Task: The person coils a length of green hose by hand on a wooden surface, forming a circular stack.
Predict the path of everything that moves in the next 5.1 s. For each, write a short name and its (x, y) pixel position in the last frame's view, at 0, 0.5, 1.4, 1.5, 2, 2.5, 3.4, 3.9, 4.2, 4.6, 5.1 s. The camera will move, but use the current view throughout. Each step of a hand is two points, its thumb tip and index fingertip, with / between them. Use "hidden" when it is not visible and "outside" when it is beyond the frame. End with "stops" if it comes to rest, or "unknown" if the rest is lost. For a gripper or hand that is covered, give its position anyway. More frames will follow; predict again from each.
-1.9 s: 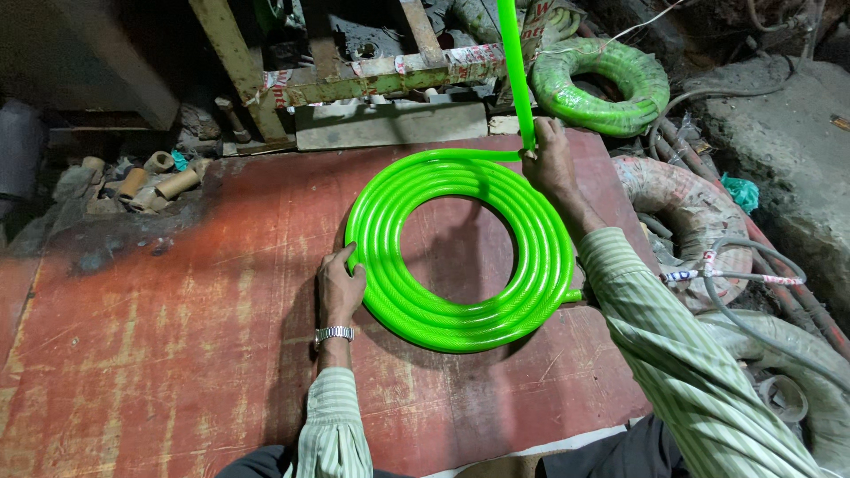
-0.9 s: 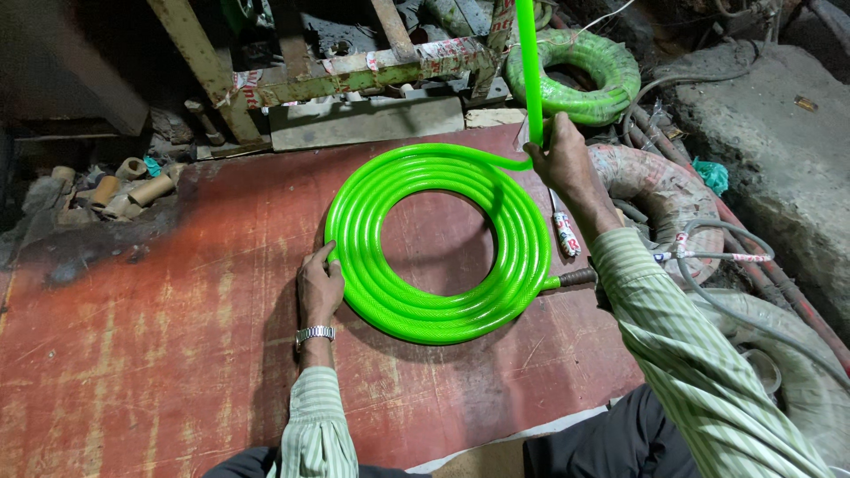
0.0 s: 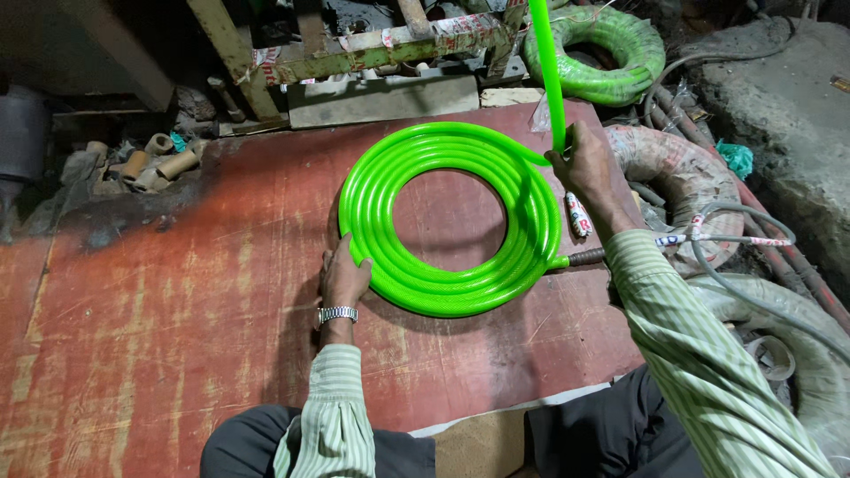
bright green hose: (448, 147) (448, 150) (449, 150) (451, 150) (453, 150) (454, 147) (478, 149) (466, 148) (464, 147) stops
left hand: (368, 261)/(349, 234) (374, 267)/(349, 236) (343, 251)/(337, 231) (361, 258)/(351, 237) (375, 268)/(356, 242) (373, 239)/(356, 220) (457, 94)/(428, 80) (388, 160)/(386, 156) (394, 175)/(387, 160) (404, 190)/(399, 175) (395, 197)/(387, 187)
right hand: (550, 152)/(567, 140) (558, 146)/(567, 127) (557, 188)/(567, 175) (554, 195)/(566, 181) (545, 208)/(557, 193) (543, 220)/(549, 203) (550, 223)/(575, 198) (555, 192)/(563, 196) (549, 183)/(564, 182) (553, 184)/(563, 176) (545, 201)/(558, 196)

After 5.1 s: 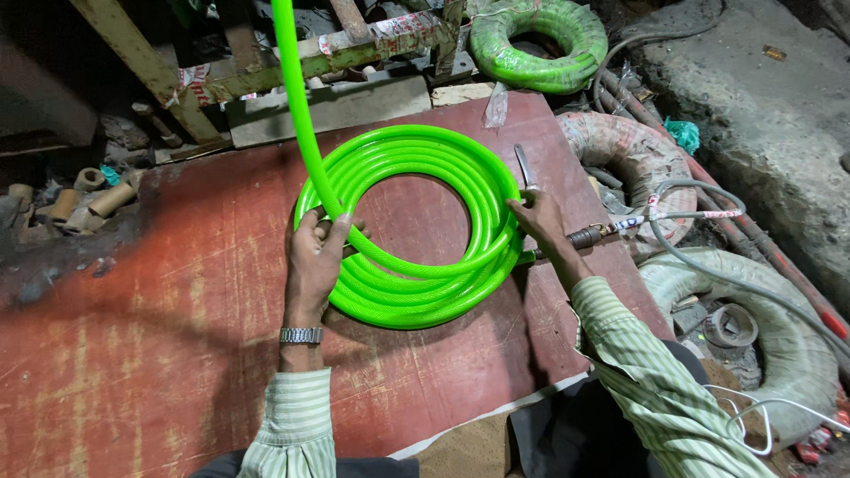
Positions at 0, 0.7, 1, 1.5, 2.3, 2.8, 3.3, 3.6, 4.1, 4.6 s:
left hand: (348, 216)/(340, 206) (336, 221)/(329, 219) (342, 231)/(328, 225) (350, 244)/(330, 235) (326, 243)/(304, 230) (327, 242)/(311, 242) (318, 247)/(297, 231) (318, 250)/(302, 233) stops
right hand: (507, 198)/(519, 192) (507, 206)/(521, 193) (508, 209)/(520, 190) (446, 300)/(434, 280) (456, 304)/(445, 294) (445, 310)/(441, 297) (417, 311)/(413, 302) (417, 313)/(414, 305) (407, 331)/(400, 302) (399, 338)/(398, 306)

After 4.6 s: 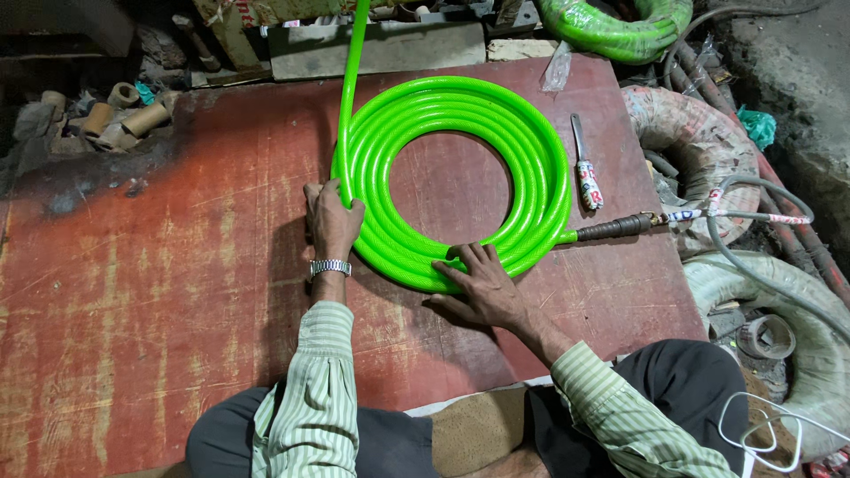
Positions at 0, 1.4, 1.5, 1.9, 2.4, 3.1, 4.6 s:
left hand: (355, 204)/(339, 182) (354, 206)/(367, 169) (353, 210)/(364, 173) (357, 200)/(354, 181) (356, 204)/(351, 181) (359, 207)/(353, 180) (363, 143)/(375, 125)

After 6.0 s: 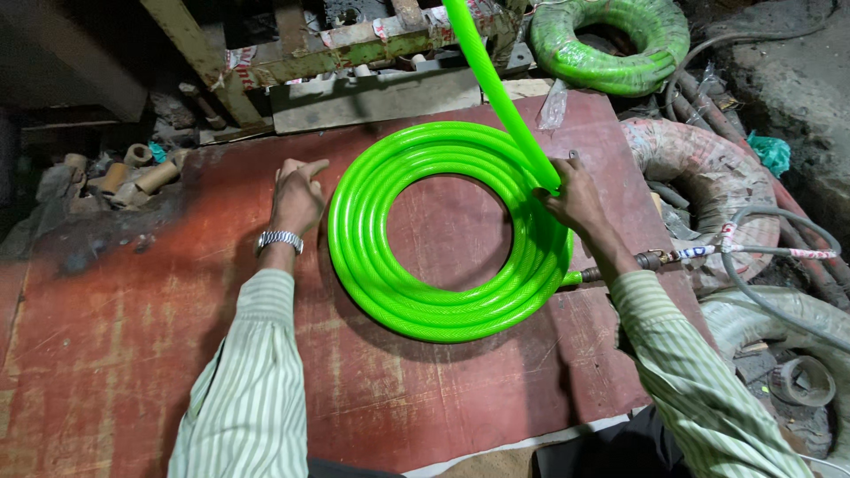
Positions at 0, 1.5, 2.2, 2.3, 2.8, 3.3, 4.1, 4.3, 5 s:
bright green hose: (449, 149) (459, 152) (461, 152) (465, 154) (459, 157) (456, 154) stops
left hand: (314, 185)/(327, 164) (366, 268)/(354, 233) (415, 92)/(383, 80) (425, 114)/(387, 88) (371, 200)/(362, 176) (360, 215)/(345, 184) (365, 217)/(355, 196) (365, 218)/(355, 198) (370, 231)/(346, 210)
right hand: (537, 193)/(544, 159) (559, 242)/(547, 217) (563, 248)/(549, 215) (563, 250)/(547, 217) (552, 235)/(552, 198) (555, 193)/(562, 193) (538, 219)/(554, 209) (540, 213)/(555, 202) (542, 216)/(548, 198)

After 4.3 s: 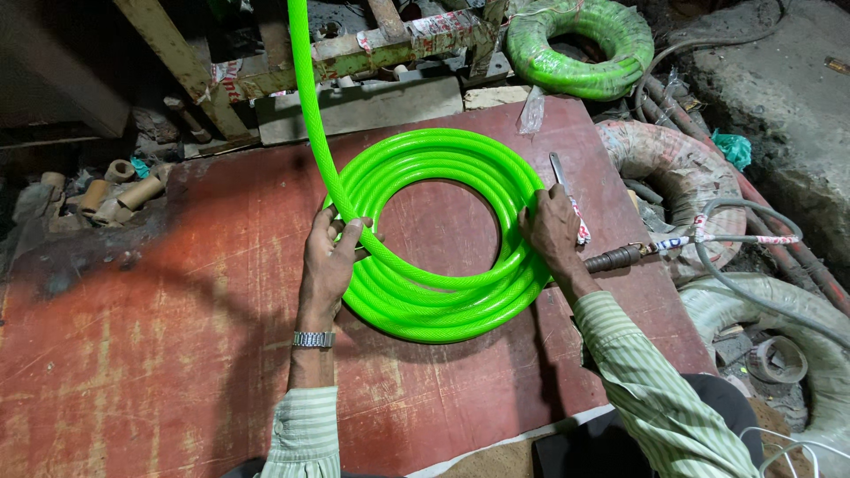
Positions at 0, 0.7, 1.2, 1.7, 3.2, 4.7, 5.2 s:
left hand: (359, 220)/(347, 202) (363, 234)/(338, 215) (368, 246)/(342, 223) (357, 243)/(321, 220) (355, 252)/(341, 219) (358, 257)/(372, 230) (358, 261)/(358, 233)
right hand: (525, 211)/(539, 200) (528, 214)/(532, 196) (467, 302)/(459, 283) (477, 303)/(468, 291) (426, 312)/(421, 302) (599, 30)/(601, 16) (542, 85)/(548, 71)

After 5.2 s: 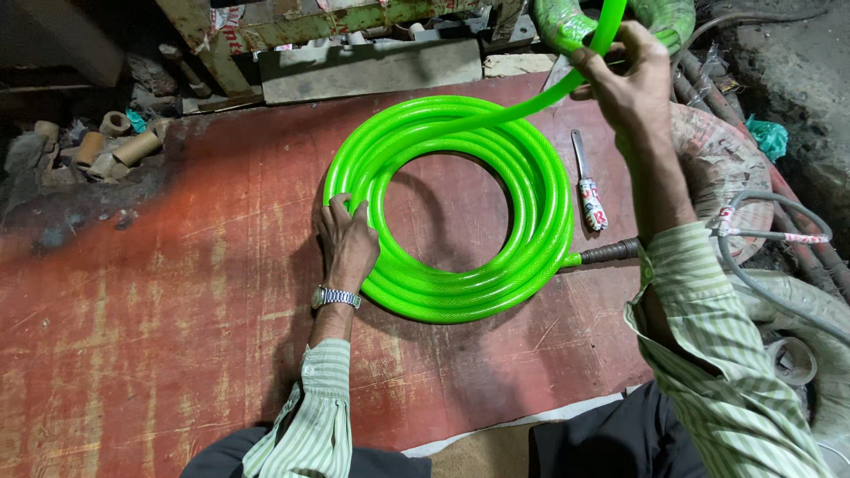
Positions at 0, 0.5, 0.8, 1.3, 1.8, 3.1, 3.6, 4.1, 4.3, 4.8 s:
bright green hose: (448, 126) (448, 126) (449, 124) (453, 124) (453, 123) (458, 124) stops
left hand: (365, 233)/(366, 204) (363, 231)/(362, 205) (366, 234)/(362, 207) (366, 233)/(362, 207) (367, 231)/(364, 206) (338, 197)/(350, 174) (373, 229)/(362, 190) (377, 246)/(362, 201) (384, 252)/(360, 206) (387, 222)/(366, 190)
right hand: (581, 51)/(588, 35) (547, 83)/(552, 75) (517, 107)/(526, 98) (529, 100)/(548, 81) (540, 128)/(552, 119) (536, 165)/(542, 148) (562, 173)/(587, 138) (550, 203)/(553, 177) (550, 206)/(548, 181) (551, 215)/(544, 189)

